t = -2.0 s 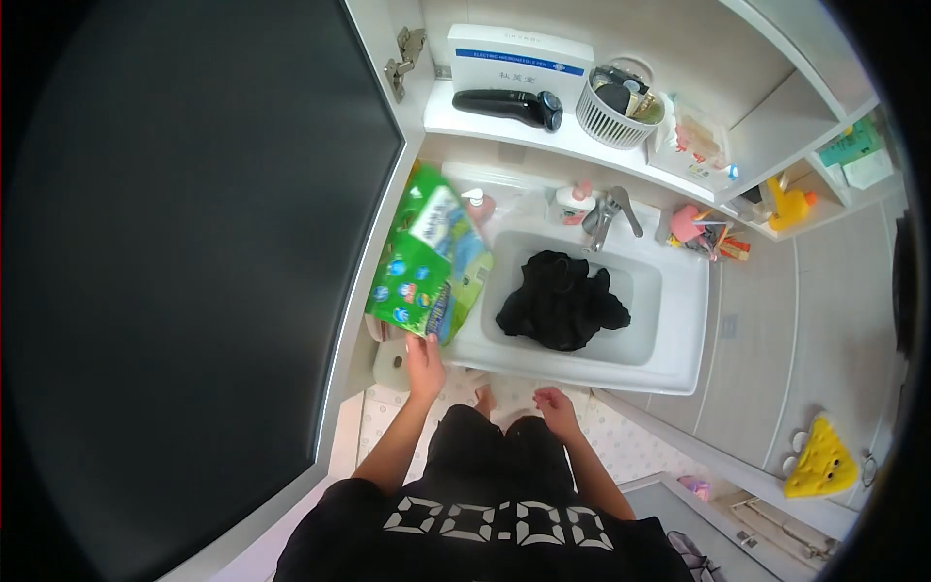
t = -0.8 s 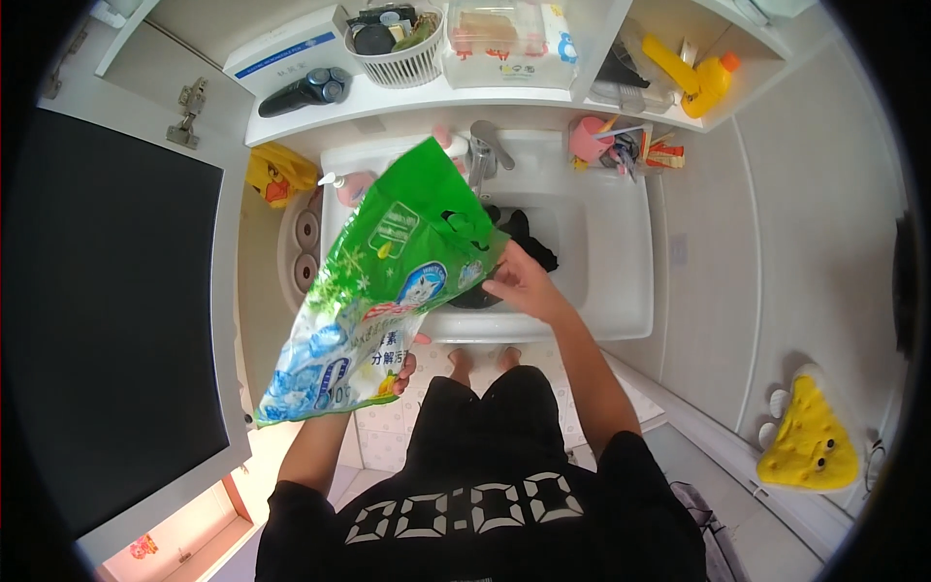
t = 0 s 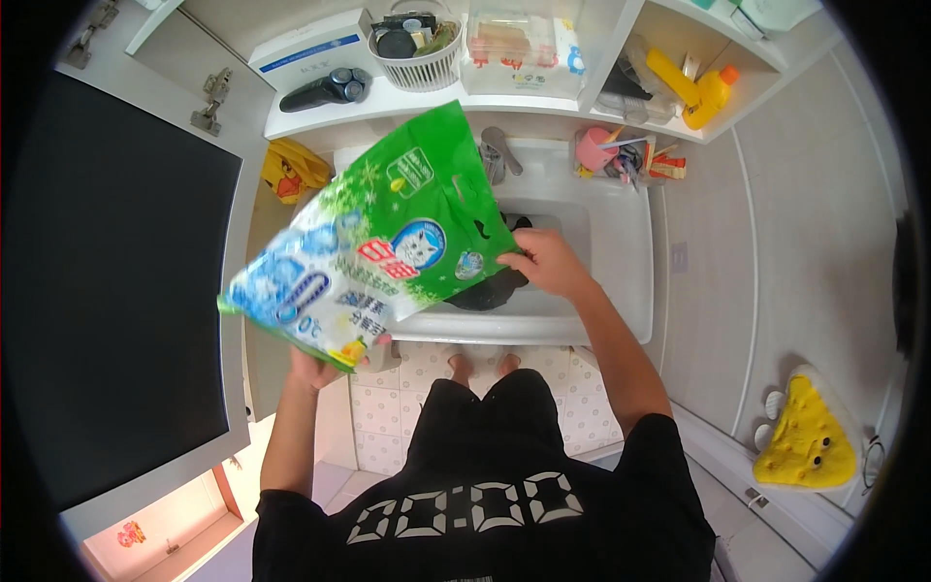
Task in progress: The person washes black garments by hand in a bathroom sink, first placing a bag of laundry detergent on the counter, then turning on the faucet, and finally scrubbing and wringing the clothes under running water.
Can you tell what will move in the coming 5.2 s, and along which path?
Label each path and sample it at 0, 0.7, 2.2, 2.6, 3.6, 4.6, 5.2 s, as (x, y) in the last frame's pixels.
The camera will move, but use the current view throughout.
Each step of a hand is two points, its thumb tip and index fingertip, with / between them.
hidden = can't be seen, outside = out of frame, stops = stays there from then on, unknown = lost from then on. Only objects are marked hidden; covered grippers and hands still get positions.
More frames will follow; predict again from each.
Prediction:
green laundry detergent bag: (378, 244) (392, 199) (361, 305) (341, 303) (319, 292) stops
left hand: (302, 305)/(360, 300) (330, 282)/(311, 258) (419, 311)/(436, 304) (391, 331)/(389, 321) (357, 327)/(362, 331) (493, 284)/(453, 236) (493, 277)/(456, 237)
right hand: (504, 261)/(512, 251) (494, 235)/(491, 232) (380, 248)/(375, 250) (337, 235)/(332, 239) (504, 158)/(511, 132) (495, 148)/(498, 138) (493, 145)/(495, 133)

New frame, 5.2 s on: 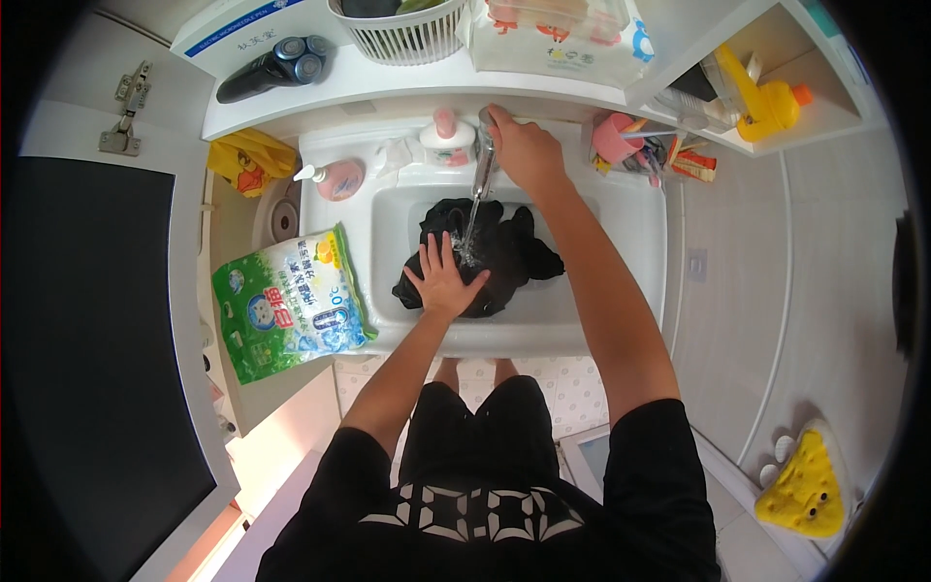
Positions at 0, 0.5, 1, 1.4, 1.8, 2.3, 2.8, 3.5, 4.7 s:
chrome faucet lever: (495, 125) (513, 137) stops
left hand: (488, 278)/(444, 232) (469, 275)/(467, 242) (455, 253)/(445, 237) (448, 232)/(458, 243) (455, 226)/(482, 230) (462, 238)/(448, 227) (456, 224)/(472, 216) (438, 227)/(476, 225) (430, 224)/(464, 213)
right hand: (493, 129)/(494, 113) (510, 233)/(531, 206) (473, 276)/(477, 259) (509, 275)/(512, 263) (485, 240)/(496, 235) (478, 208)/(466, 212) (475, 207)/(465, 204) (458, 223)/(480, 196) (502, 242)/(507, 231)

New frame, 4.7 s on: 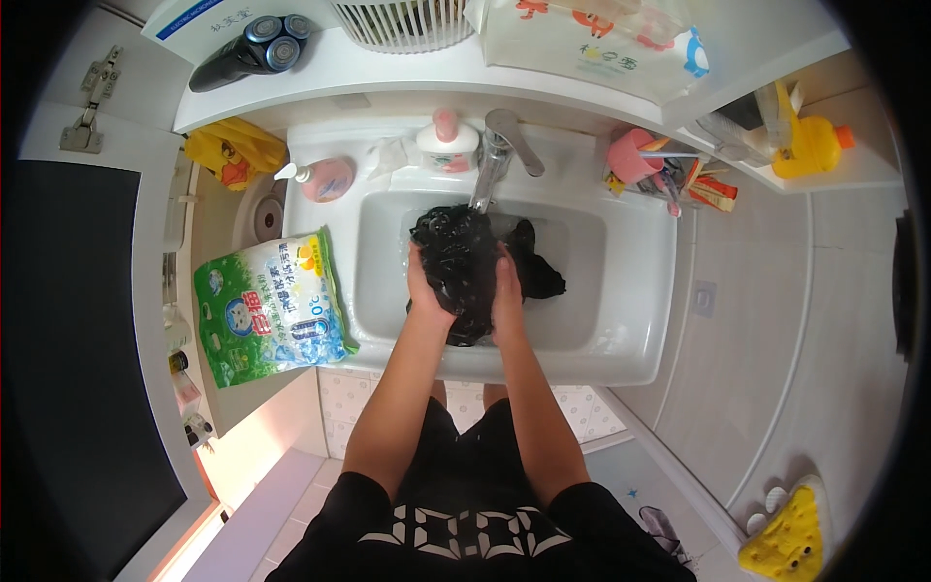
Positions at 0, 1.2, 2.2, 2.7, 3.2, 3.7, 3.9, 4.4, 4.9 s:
black drawstring shorts: (463, 272) (461, 276) (459, 273) (454, 285) (466, 286) (456, 288) (455, 289) (448, 283) (450, 272)
left hand: (418, 236)/(457, 226) (441, 245)/(444, 256) (456, 261)/(459, 255) (450, 238)/(454, 229) (467, 223)/(465, 233) (441, 240)/(437, 229) (440, 249)/(461, 253) (399, 266)/(427, 246) (360, 256)/(337, 250)
right hand: (496, 259)/(503, 247) (457, 233)/(469, 232) (467, 221)/(470, 217) (459, 267)/(460, 272) (478, 250)/(504, 233) (458, 236)/(460, 248) (456, 231)/(458, 235) (464, 312)/(493, 257) (555, 280)/(557, 237)

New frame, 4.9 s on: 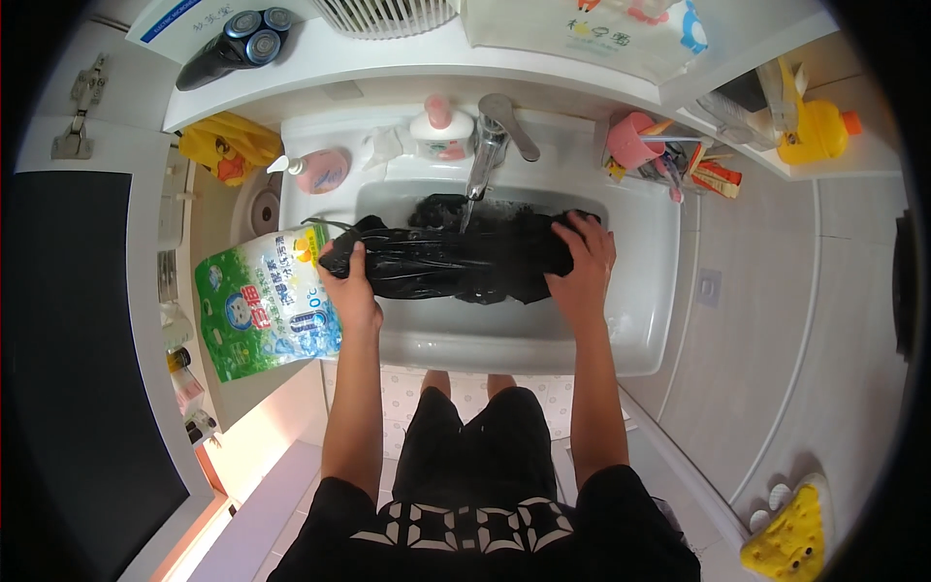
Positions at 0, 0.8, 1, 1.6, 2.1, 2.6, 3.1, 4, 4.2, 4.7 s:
black drawstring shorts: (451, 260) (462, 262) (458, 262) (450, 277) (461, 270) (465, 277) (454, 265) (613, 292) (635, 261) (624, 261)
left hand: (359, 246)/(337, 240) (462, 294)/(432, 251) (453, 293)/(426, 251) (407, 274)/(423, 270) (400, 248)/(382, 219) (419, 295)/(429, 265) (429, 273)/(433, 259) (607, 314)/(614, 284) (627, 273)/(629, 232) (598, 292)/(598, 250)
right hand: (559, 269)/(561, 225) (483, 300)/(479, 290) (454, 307)/(444, 298) (460, 289)/(478, 260) (523, 235)/(521, 237) (531, 255)/(534, 243) (442, 318)/(431, 291) (623, 299)/(627, 287) (679, 288)/(687, 275) (613, 303)/(631, 270)

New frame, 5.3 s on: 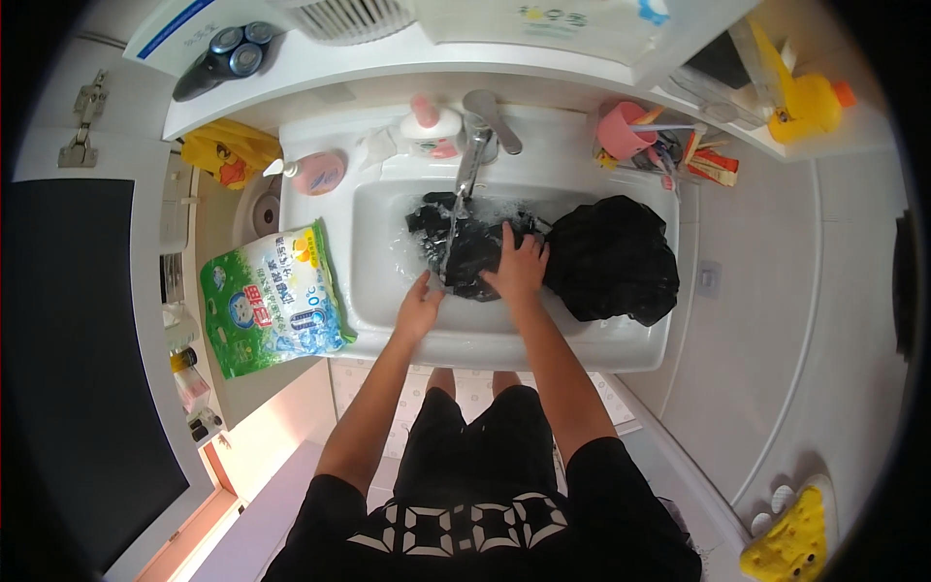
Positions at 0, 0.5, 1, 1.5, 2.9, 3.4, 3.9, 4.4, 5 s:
small black garment: (468, 250) (459, 260) (460, 290) (448, 284) (468, 262) (456, 262) (467, 270) stops
left hand: (447, 292)/(427, 268) (436, 272)/(447, 272) (437, 311)/(449, 288) (410, 264)/(410, 231) (437, 267)/(435, 270) (417, 255)/(440, 256) (444, 265)/(445, 276) (401, 239)/(418, 244) (427, 251)/(437, 224)
right hand: (489, 271)/(510, 230) (433, 314)/(437, 296) (482, 246)/(495, 240) (484, 271)/(476, 251) (506, 249)/(515, 248) (452, 295)/(470, 260) (474, 275)/(480, 272) (498, 263)/(518, 220) (459, 278)/(465, 264)

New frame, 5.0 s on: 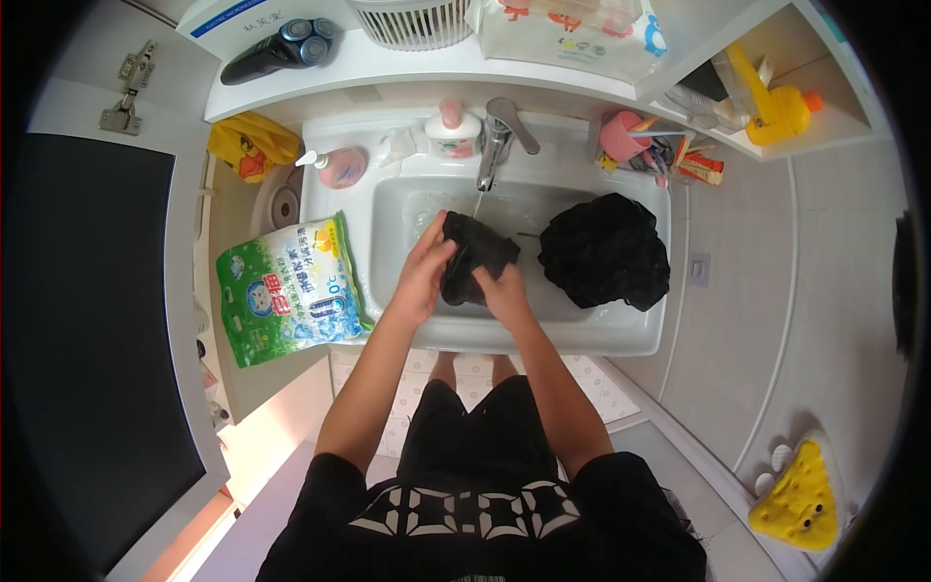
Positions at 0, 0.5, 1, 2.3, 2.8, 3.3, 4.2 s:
small black garment: (474, 256) (471, 257) (461, 266) (450, 251) (453, 255) stops
left hand: (445, 241)/(451, 218) (438, 269)/(443, 270) (401, 240)/(426, 238) (395, 225)/(428, 220) (387, 241)/(401, 238) (474, 291)/(467, 273) (467, 302)/(440, 249)
right hand: (470, 269)/(473, 256) (495, 233)/(499, 239) (483, 248)/(494, 243) (463, 277)/(476, 248) (523, 253)/(512, 226) (483, 262)/(467, 240) (485, 262)/(482, 263)

